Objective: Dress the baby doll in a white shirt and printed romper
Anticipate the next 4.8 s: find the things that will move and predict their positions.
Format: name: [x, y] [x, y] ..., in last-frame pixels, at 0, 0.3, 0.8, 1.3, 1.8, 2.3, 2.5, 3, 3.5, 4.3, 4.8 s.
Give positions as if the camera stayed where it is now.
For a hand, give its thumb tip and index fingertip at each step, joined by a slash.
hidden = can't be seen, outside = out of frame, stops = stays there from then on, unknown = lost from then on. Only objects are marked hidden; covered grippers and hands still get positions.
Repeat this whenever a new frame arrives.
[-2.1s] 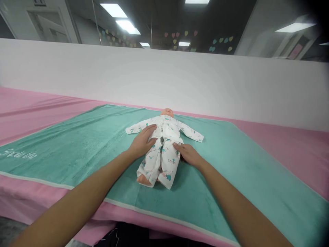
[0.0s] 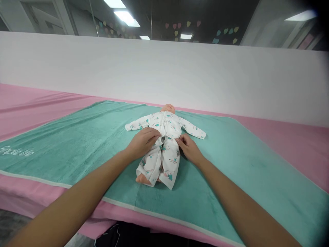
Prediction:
left hand: [158, 136]/[162, 137] [158, 137]/[162, 137] [157, 138]/[163, 137] [157, 138]/[162, 138] [156, 140]/[163, 138] [155, 141]/[162, 139] [155, 139]/[159, 139] [154, 135]/[155, 138] [129, 126]/[128, 127] [128, 130]/[130, 127] [141, 156]/[140, 157]
right hand: [177, 139]/[181, 143] [177, 139]/[180, 145] [177, 139]/[181, 145] [177, 139]/[181, 145] [176, 139]/[181, 146] [176, 139]/[180, 146] [176, 139]/[180, 141] [177, 139]/[180, 142] [196, 134]/[196, 134] [205, 138]/[202, 134] [162, 170]/[163, 168]

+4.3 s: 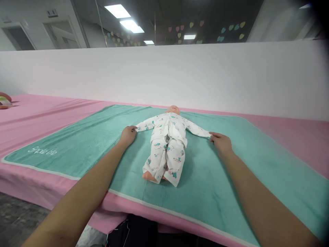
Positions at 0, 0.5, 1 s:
left hand: [135, 132]/[137, 129] [148, 155]/[147, 156] [149, 178]/[153, 163]
right hand: [210, 138]/[207, 134] [167, 167]/[168, 167] [154, 178]/[157, 185]

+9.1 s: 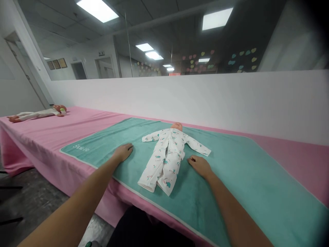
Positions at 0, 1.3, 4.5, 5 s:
left hand: [133, 148]/[134, 145] [129, 148]/[131, 147] [229, 139]/[226, 132] [184, 129]/[185, 127]

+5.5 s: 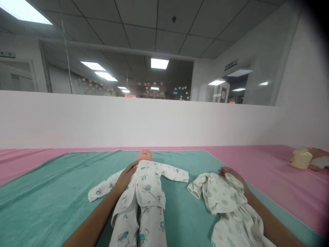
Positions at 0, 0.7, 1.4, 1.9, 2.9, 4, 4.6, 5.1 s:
baby doll in white teal-printed outfit: [141, 193] [142, 196] [142, 200] [142, 200] [143, 202] [140, 214] stops
left hand: [136, 166]/[139, 162] [139, 169]/[144, 160] [138, 168]/[144, 163] [137, 169]/[145, 163] [139, 169]/[147, 163] [138, 176]/[141, 172] [139, 177]/[140, 178] [140, 174]/[142, 173]

